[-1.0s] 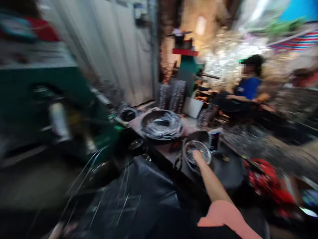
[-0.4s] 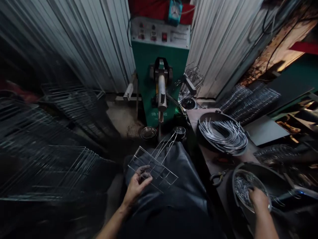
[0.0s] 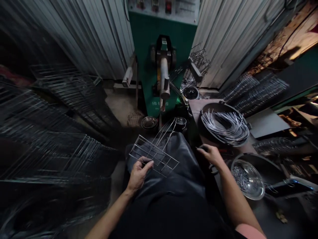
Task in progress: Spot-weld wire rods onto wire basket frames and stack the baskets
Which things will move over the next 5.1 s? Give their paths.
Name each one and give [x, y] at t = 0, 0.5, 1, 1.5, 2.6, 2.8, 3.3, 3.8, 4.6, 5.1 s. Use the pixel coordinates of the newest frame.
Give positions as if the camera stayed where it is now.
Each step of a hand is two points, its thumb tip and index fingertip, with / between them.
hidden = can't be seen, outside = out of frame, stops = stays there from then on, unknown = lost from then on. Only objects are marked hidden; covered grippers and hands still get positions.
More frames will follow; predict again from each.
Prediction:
wire basket with arched handle: [154, 155] [154, 153] [154, 147] [153, 138] [154, 131] [154, 131] [154, 131] [153, 131] [151, 131] [138, 161]
short wire piece: [199, 148] [171, 130] [170, 123] [167, 117] [168, 111] [168, 112] [167, 111] hidden hidden hidden
left hand: [153, 160]/[151, 161] [151, 158]/[149, 160] [151, 151]/[149, 155] [150, 139]/[148, 144] [151, 130]/[149, 134] [151, 131]/[149, 134] [152, 130]/[150, 134] [152, 130]/[149, 134] [149, 132]/[147, 134] [130, 155]/[134, 155]
right hand: [199, 149]/[200, 151] [171, 130]/[172, 133] [170, 123]/[170, 128] [168, 116]/[167, 120] [168, 111]/[168, 114] [168, 111]/[168, 115] [168, 111]/[168, 115] [177, 129]/[177, 134] [183, 136]/[183, 141] [186, 161]/[179, 157]

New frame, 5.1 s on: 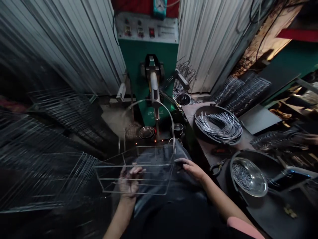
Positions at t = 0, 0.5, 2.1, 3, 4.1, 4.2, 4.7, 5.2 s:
wire basket with arched handle: [135, 173] [142, 180] hidden [135, 158] [149, 150] [149, 149] [148, 154] [147, 159]
left hand: [127, 167]/[131, 167] [137, 172]/[140, 171] unknown
right hand: [183, 166]/[177, 163] [174, 178]/[174, 180] unknown

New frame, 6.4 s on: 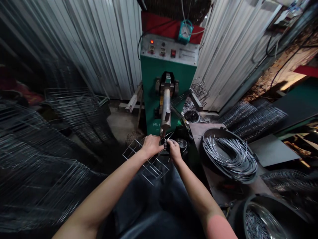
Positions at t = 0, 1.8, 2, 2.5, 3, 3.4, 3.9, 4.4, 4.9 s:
wire basket with arched handle: [145, 161] [111, 175] [55, 218] hidden hidden hidden hidden hidden hidden
rectangular wire basket frame: hidden [2, 209] [2, 209] [2, 209] [2, 209] [16, 197] [19, 177] [125, 175] [147, 165]
left hand: [162, 144]/[159, 143] [135, 205]/[132, 175] outside/[60, 206] unknown

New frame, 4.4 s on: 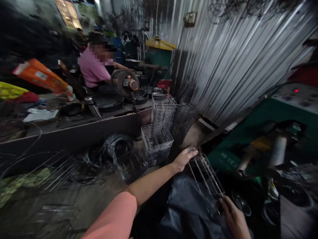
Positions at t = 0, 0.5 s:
rectangular wire basket frame: [206, 177] [230, 189]
left hand: [198, 154]/[197, 153] [222, 185]/[217, 174]
right hand: [220, 201]/[217, 197] [241, 208]/[232, 208]

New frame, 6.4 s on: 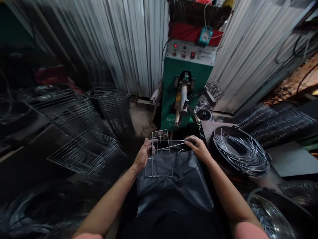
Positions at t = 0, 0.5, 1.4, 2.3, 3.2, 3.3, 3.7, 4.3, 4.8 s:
rectangular wire basket frame: [159, 154] [165, 147] [159, 151] [165, 138] [172, 132] stops
U-shaped wire rod: [174, 143] [174, 140] [176, 141] [182, 136] [185, 133] [186, 133] [186, 133] [187, 133] [186, 129]
left hand: [147, 138]/[158, 142] [154, 136]/[159, 134] [157, 145]/[156, 138] [163, 134]/[162, 130] [170, 129]/[169, 125] stops
right hand: [185, 141]/[184, 143] [181, 139]/[180, 141] [185, 140]/[183, 139] [190, 130]/[188, 130] [189, 128]/[187, 129] [190, 128]/[188, 129] [190, 127]/[188, 128] [190, 126]/[188, 127] [182, 134]/[179, 133]

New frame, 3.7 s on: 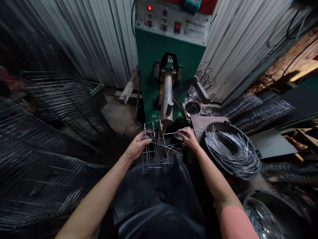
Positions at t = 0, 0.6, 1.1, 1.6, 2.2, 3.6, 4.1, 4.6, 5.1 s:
rectangular wire basket frame: [156, 145] [155, 145] [156, 148] [153, 142] [155, 141] [154, 139] [153, 138] [153, 140] [151, 144]
U-shaped wire rod: [173, 141] [174, 140] [173, 138] [173, 135] [172, 135] [171, 133] [170, 134] stops
left hand: [152, 140]/[151, 133] [152, 140]/[152, 132] [153, 140]/[152, 133] [153, 138]/[150, 129] [154, 137]/[151, 128] [153, 136]/[150, 127] [153, 133]/[150, 125] [153, 133]/[151, 125] [148, 140]/[148, 130]
right hand: [178, 133]/[176, 133] [178, 132]/[176, 133] [168, 145]/[164, 144] [178, 137]/[178, 137] [177, 136]/[177, 137] [175, 133]/[177, 135] [175, 131]/[177, 133] [175, 130]/[177, 133] [173, 137]/[176, 139]

